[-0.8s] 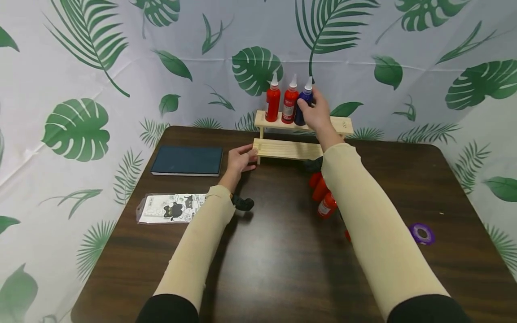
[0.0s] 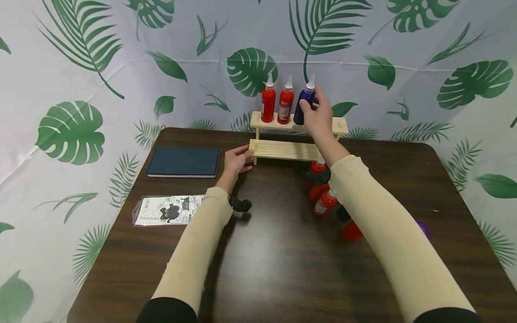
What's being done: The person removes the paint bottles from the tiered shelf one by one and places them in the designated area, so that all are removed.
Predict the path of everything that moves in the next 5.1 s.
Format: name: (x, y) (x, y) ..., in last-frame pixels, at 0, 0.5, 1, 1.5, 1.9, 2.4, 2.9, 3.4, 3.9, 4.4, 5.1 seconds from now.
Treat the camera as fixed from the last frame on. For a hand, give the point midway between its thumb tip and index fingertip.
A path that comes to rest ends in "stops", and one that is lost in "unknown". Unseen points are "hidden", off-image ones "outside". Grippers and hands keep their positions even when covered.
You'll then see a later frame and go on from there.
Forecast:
blue paint bottle: (304, 106) (310, 147) (321, 209) (326, 219) (330, 220) stops
red paint bottle: (285, 105) (285, 105) (285, 105) (285, 105) (285, 105) (285, 105) (285, 105) (285, 105) (285, 105) (286, 106) (295, 127)
right hand: (310, 92) (316, 136) (329, 203) (333, 212) (337, 214) (338, 214) (343, 198) (320, 120) (295, 94) (291, 95) (301, 114)

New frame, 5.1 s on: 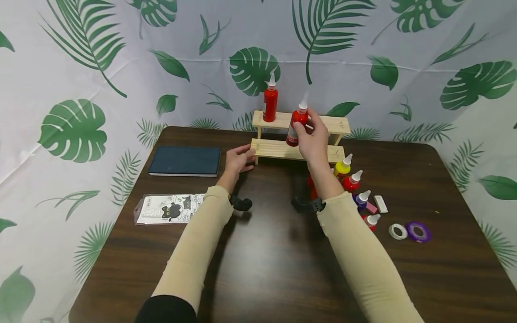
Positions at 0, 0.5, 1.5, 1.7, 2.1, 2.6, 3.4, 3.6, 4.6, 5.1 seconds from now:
red paint bottle: (297, 127) (296, 167) (300, 177) stops
red paint bottle: (270, 103) (270, 103) (270, 103) (270, 103) (270, 103) (270, 103) (270, 104) (271, 104) (279, 171) (296, 202)
right hand: (303, 114) (300, 160) (303, 171) (303, 171) (302, 159) (285, 105) (273, 90) (276, 92) (290, 160) (303, 195)

